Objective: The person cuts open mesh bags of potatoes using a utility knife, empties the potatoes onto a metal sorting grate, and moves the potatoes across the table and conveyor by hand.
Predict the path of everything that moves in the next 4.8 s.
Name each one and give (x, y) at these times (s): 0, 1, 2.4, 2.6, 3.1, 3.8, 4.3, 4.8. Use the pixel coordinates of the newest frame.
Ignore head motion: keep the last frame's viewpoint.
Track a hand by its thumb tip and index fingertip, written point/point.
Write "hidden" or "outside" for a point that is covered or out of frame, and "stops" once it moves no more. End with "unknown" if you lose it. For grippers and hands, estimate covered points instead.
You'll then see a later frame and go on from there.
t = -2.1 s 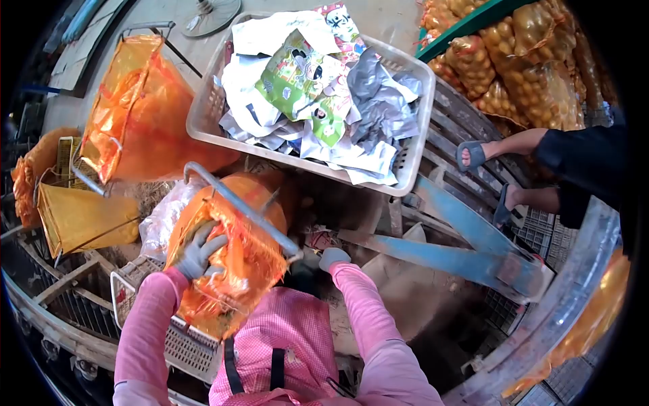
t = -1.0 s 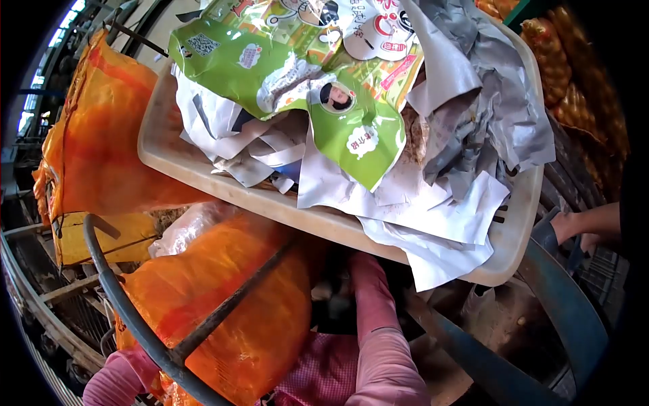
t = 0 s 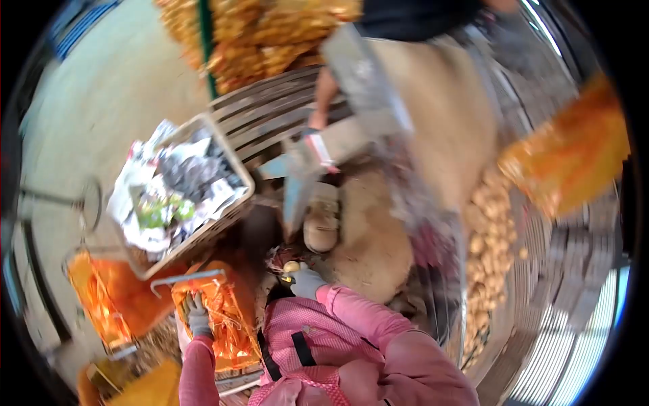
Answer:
yellow and black utility knife: (288, 279) (439, 387) (487, 324) (499, 291) (460, 351) (404, 327) (365, 305) (376, 300)
empty orange mesh bag: (568, 157) (568, 157) (500, 207) (527, 291) (504, 329) (304, 356) (236, 317) (235, 297)
left hand: (201, 308)/(197, 292) (206, 311)/(204, 300) (469, 196)/(472, 195) (481, 313)/(495, 311) (466, 327)/(471, 290) (248, 336)/(244, 320) (255, 304)/(253, 304) (261, 290)/(254, 286)
right hand: (294, 285)/(283, 278) (434, 381)/(441, 376) (483, 317)/(499, 312) (491, 294)/(510, 289) (481, 318)/(480, 304) (396, 331)/(386, 321) (358, 304)/(349, 301) (368, 303)/(360, 295)

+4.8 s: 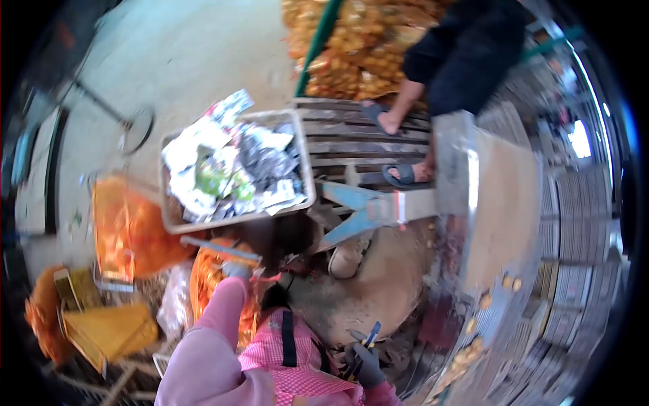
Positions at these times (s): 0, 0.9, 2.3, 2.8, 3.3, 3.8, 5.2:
yellow and black utility knife: (365, 347) (461, 384) (480, 312) (494, 310) (491, 272) (491, 272) (466, 374)
left hand: (250, 274)/(245, 267) (362, 349)/(373, 343) (444, 366)/(456, 364) (441, 369)/(454, 365) (437, 376)/(442, 375) (463, 333)/(477, 332) (459, 346)/(465, 342)
right hand: (356, 346)/(351, 335) (451, 387)/(454, 380) (475, 322)/(481, 314) (486, 307)/(488, 304) (484, 282)/(489, 279) (488, 279)/(492, 275) (465, 370)/(464, 367)

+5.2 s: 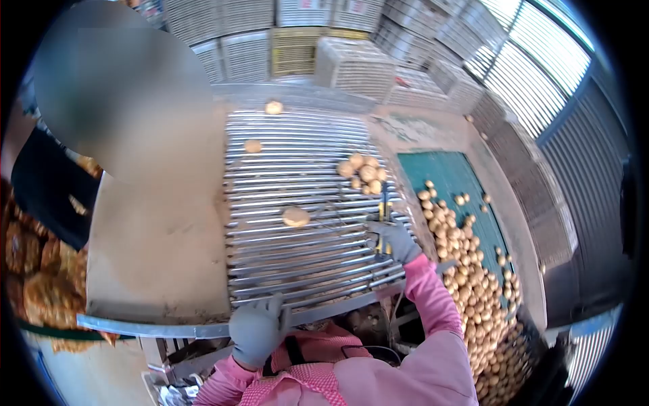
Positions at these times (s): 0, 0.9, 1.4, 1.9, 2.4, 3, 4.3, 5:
yellow and black utility knife: (383, 218) (448, 218) (384, 158) (368, 133) (392, 166) (470, 280) (436, 223) (379, 209)
large oval potato: (296, 216) (296, 216) (296, 216) (296, 216) (296, 216) (296, 216) (296, 216) (404, 195)
clump of dirt and roots: hidden (386, 197) (386, 197) (386, 193) (387, 189) (441, 273) hidden hidden
left hand: (285, 310)/(280, 300) (337, 302)/(332, 289) (346, 270)/(348, 263) (345, 262)/(341, 257) (344, 267)/(345, 262) (369, 287)/(369, 282) (364, 292)/(362, 277) (369, 285)/(364, 271)
right hand: (372, 226)/(370, 223) (439, 226)/(440, 222) (380, 165)/(383, 165) (360, 137)/(368, 137) (388, 172)/(388, 173) (458, 282)/(457, 277) (427, 230)/(425, 224) (376, 220)/(369, 218)

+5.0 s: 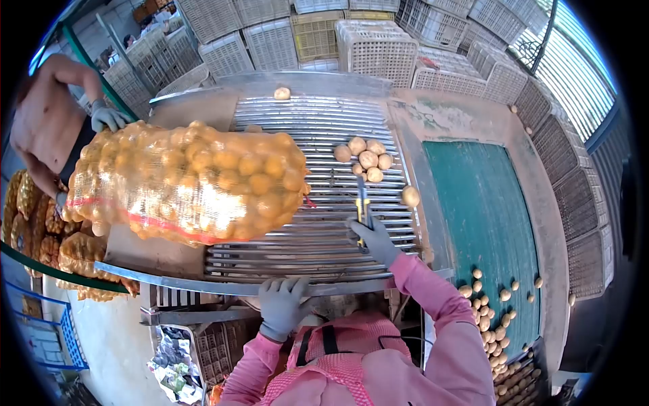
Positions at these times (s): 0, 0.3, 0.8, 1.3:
yellow and black utility knife: (363, 208) (338, 186) (323, 177) (330, 186)
large oval potato: (410, 196) (445, 178) stops
left hand: (314, 297)/(307, 279) (325, 293)/(312, 274) (359, 273)/(339, 257) (318, 206)/(312, 203)
right hand: (354, 222)/(350, 218) (333, 203)/(330, 200) (318, 186)/(315, 188) (333, 198)/(328, 200)

